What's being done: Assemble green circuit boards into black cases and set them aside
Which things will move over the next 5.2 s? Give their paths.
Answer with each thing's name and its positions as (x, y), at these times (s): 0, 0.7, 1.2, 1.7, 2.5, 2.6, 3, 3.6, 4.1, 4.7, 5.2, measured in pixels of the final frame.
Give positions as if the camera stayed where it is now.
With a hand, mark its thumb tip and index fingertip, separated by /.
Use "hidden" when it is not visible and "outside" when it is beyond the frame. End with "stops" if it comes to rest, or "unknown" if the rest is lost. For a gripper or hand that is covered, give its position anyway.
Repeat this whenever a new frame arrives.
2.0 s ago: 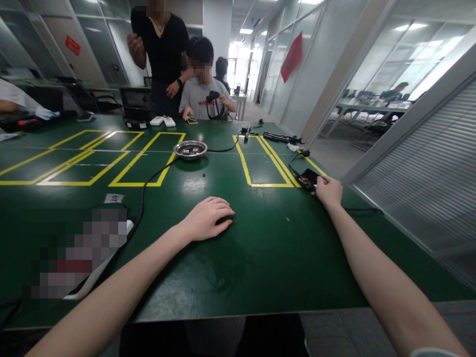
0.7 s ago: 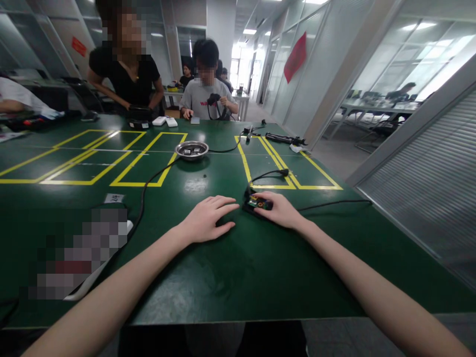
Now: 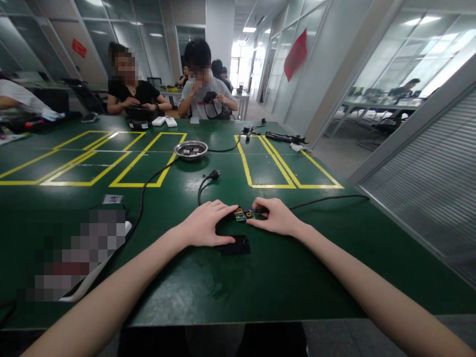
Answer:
green circuit board with power cables: (245, 215) (228, 221) (228, 220) (228, 220) (228, 232) stops
black case cover: (232, 219) (229, 207) (229, 207) (229, 207) (229, 207) (229, 207) (229, 207) (229, 207) (229, 208) (229, 209) (229, 214)
left hand: (234, 242)/(240, 208) (228, 229)/(229, 218) (213, 221)/(211, 221) (215, 222)/(211, 223) (218, 237)/(213, 234) (217, 236)/(214, 234) (219, 235)/(213, 235) (218, 233)/(207, 230) (221, 214)/(213, 216) (219, 216)/(215, 210) (220, 221)/(215, 212)
right hand: (247, 220)/(254, 215) (237, 221)/(236, 224) (234, 224)/(231, 215) (233, 226)/(228, 215) (245, 230)/(242, 231) (245, 231)/(242, 232) (244, 231)/(241, 233) (243, 232)/(241, 236) (237, 216)/(232, 203) (238, 215)/(232, 202) (238, 220)/(231, 210)

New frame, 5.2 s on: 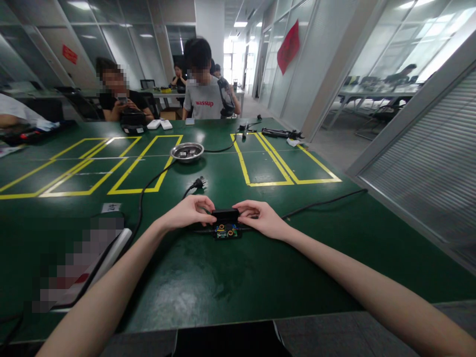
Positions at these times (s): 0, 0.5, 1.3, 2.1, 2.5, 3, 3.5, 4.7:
shallow black case base: (228, 236) (228, 236) (232, 232) (234, 230) (234, 232) (235, 235) (270, 178) (304, 177)
black case cover: (226, 216) (228, 220) (232, 225) (234, 223) (234, 225) (234, 229) (271, 175) (308, 173)
left hand: (219, 223)/(213, 214) (222, 218)/(217, 220) (232, 232)/(218, 227) (233, 227)/(221, 228) (236, 236)/(226, 224) (237, 237)/(222, 230) (232, 221)/(237, 211) (234, 226)/(232, 228)
right hand: (237, 220)/(230, 211) (238, 220)/(233, 218) (232, 234)/(232, 227) (233, 227)/(231, 225) (238, 214)/(236, 217) (236, 248)/(227, 230) (271, 174)/(277, 179) (305, 174)/(307, 172)

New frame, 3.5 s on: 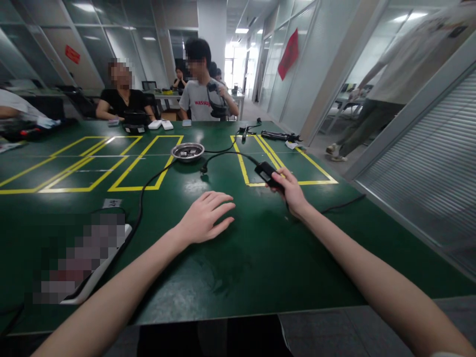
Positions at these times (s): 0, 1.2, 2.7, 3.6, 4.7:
green circuit board with power cables: hidden hidden (264, 195) (236, 224) (232, 224)
shallow black case base: (269, 178) (302, 179) (259, 203) (235, 235) (235, 235)
black case cover: (270, 175) (305, 175) (257, 197) (229, 208) (229, 208)
left hand: (231, 219)/(236, 209) (233, 224)/(231, 226) (232, 222)/(232, 223) (232, 234)/(231, 220) (218, 224)/(217, 226)
right hand: (270, 173)/(276, 179) (303, 176)/(305, 174) (263, 202)/(256, 190) (241, 235)/(235, 224) (235, 228)/(228, 216)

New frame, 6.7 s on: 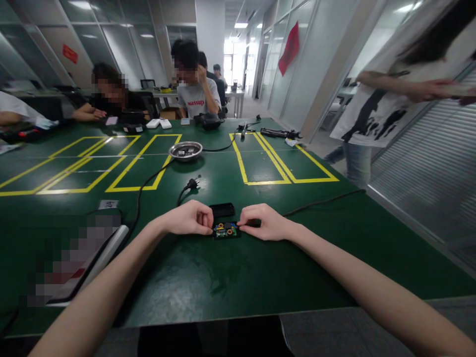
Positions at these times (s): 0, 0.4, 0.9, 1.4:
left hand: (214, 235)/(209, 233) (216, 235)/(206, 234) (216, 220)/(211, 213) (217, 222)/(215, 212)
right hand: (241, 229)/(243, 232) (240, 230)/(242, 235) (237, 214)/(231, 206) (236, 214)/(230, 207)

